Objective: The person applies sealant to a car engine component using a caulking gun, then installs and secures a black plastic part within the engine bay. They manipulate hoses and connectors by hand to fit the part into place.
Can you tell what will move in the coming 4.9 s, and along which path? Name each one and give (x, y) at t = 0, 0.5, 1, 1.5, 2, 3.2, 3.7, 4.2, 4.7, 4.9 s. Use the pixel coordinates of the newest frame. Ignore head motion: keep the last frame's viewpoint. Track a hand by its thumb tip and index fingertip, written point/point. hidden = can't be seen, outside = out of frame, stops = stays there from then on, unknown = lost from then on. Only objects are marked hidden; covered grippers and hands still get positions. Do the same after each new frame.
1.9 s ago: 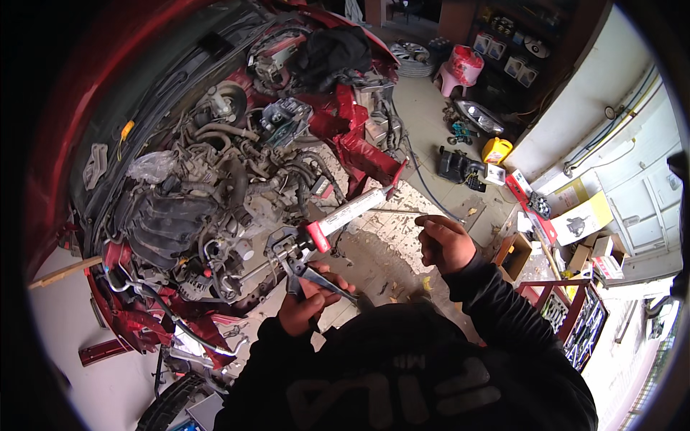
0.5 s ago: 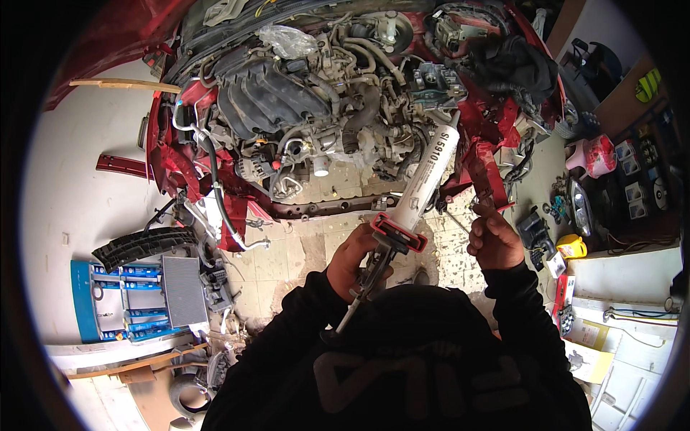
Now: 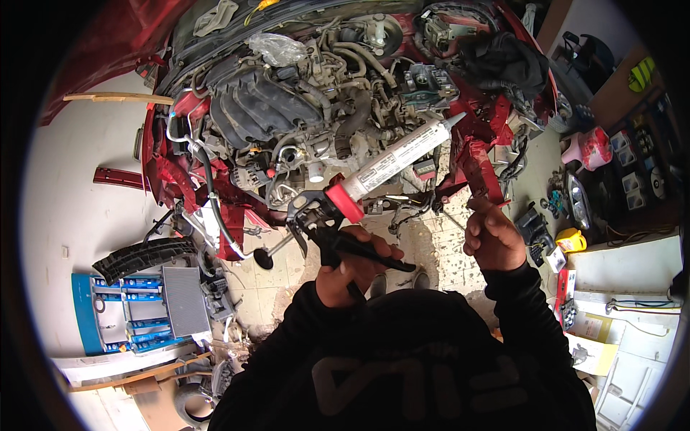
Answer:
caulking gun with white sealant cartridge: (349, 197) (348, 199) (352, 204) (361, 204) stops
left hand: (341, 269)/(365, 238) (316, 259)/(357, 240) (320, 261)/(358, 245) (337, 258)/(363, 245) stops
right hand: (494, 220)/(471, 202) (498, 219)/(468, 186) (519, 208)/(485, 165) (519, 206)/(486, 167) (518, 204)/(490, 168) (516, 201)/(489, 165) stops

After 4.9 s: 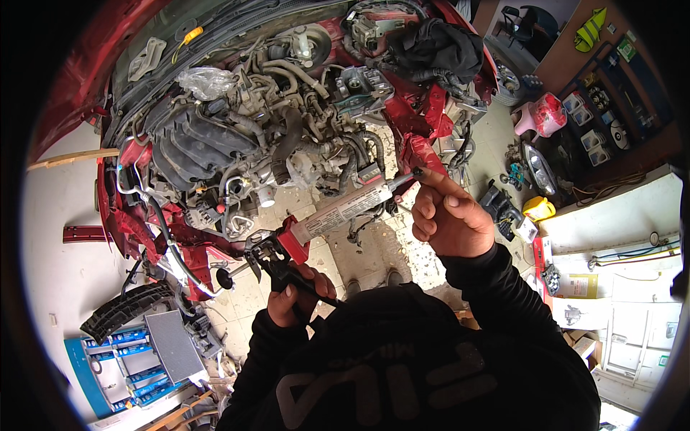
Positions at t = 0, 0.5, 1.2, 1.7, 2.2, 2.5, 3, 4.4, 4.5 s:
caulking gun with white sealant cartridge: (299, 235) (298, 235) (307, 212) (314, 227) (418, 252) (499, 332) (515, 406) hidden hidden
right hand: (456, 201)/(418, 170) (459, 198)/(416, 171) (467, 201)/(431, 170) (476, 231)/(446, 199) (503, 339)/(524, 303) (489, 368)/(524, 357) (503, 414)/(525, 422) (520, 399)/(533, 397) (521, 388)/(535, 383)

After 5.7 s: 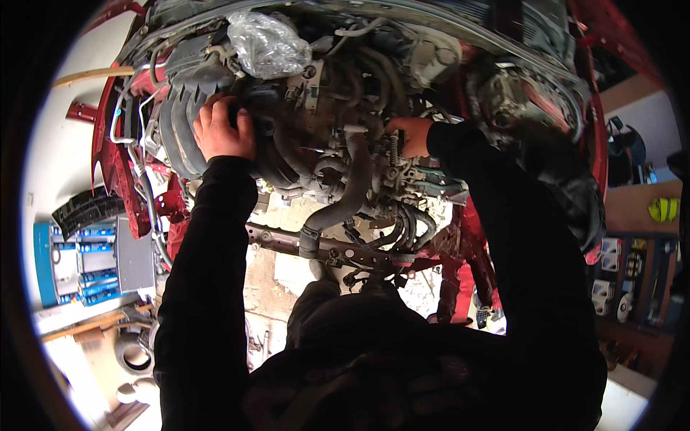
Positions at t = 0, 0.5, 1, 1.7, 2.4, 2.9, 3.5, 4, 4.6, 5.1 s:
right hand: (406, 154)/(387, 133) (392, 153)/(374, 135) (395, 156)/(371, 147) (401, 150)/(373, 142) (406, 161)/(383, 145) (405, 167)/(381, 147) (375, 170)/(375, 157) (376, 181)/(379, 153) (365, 173)/(379, 148) (373, 184)/(387, 151)

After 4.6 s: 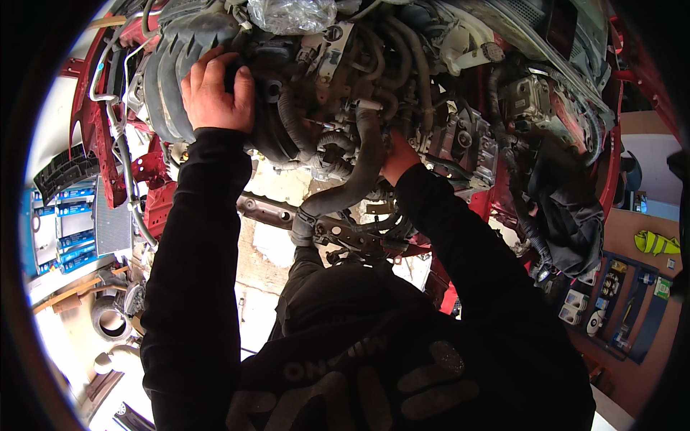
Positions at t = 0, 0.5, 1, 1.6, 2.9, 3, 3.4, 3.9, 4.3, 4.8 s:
right hand: (368, 151)/(385, 126) (375, 164)/(395, 131) (392, 151)/(388, 135) (402, 131)/(401, 135) (415, 127)/(380, 122) (414, 127)/(379, 123) (407, 129)/(376, 123) (402, 137)/(380, 120) (399, 140)/(383, 119) (397, 134)/(393, 123)

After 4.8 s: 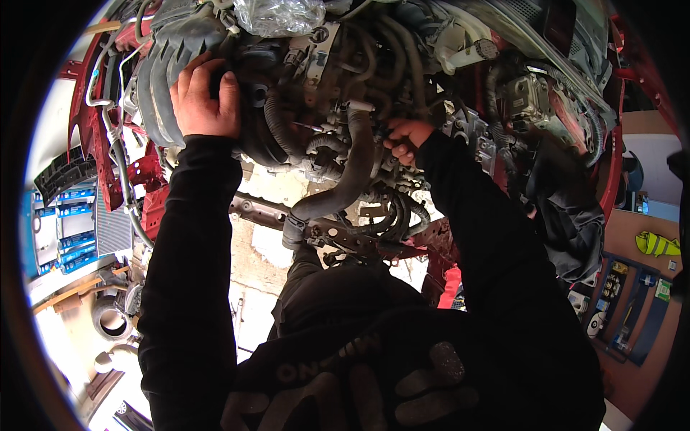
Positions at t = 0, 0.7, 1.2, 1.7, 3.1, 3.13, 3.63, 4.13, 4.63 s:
right hand: (392, 135)/(388, 124) (393, 144)/(387, 126) (391, 148)/(387, 127) (391, 149)/(383, 128) (367, 160)/(383, 127) (368, 162)/(383, 127) (383, 170)/(387, 129) (381, 161)/(393, 125) (371, 165)/(375, 130)

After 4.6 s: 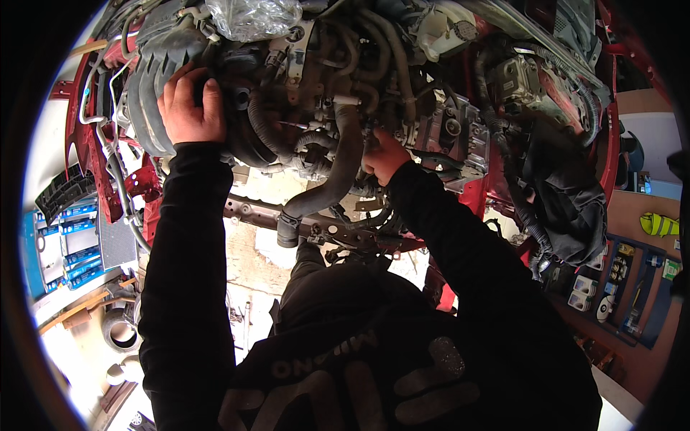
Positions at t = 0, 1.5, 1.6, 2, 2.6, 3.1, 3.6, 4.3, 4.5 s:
right hand: (364, 159)/(366, 125) (363, 162)/(380, 123) (364, 162)/(380, 123) (386, 151)/(376, 116) (399, 142)/(375, 124) (380, 141)/(378, 134) (382, 126)/(386, 123) (379, 93)/(380, 114) (391, 93)/(388, 117)

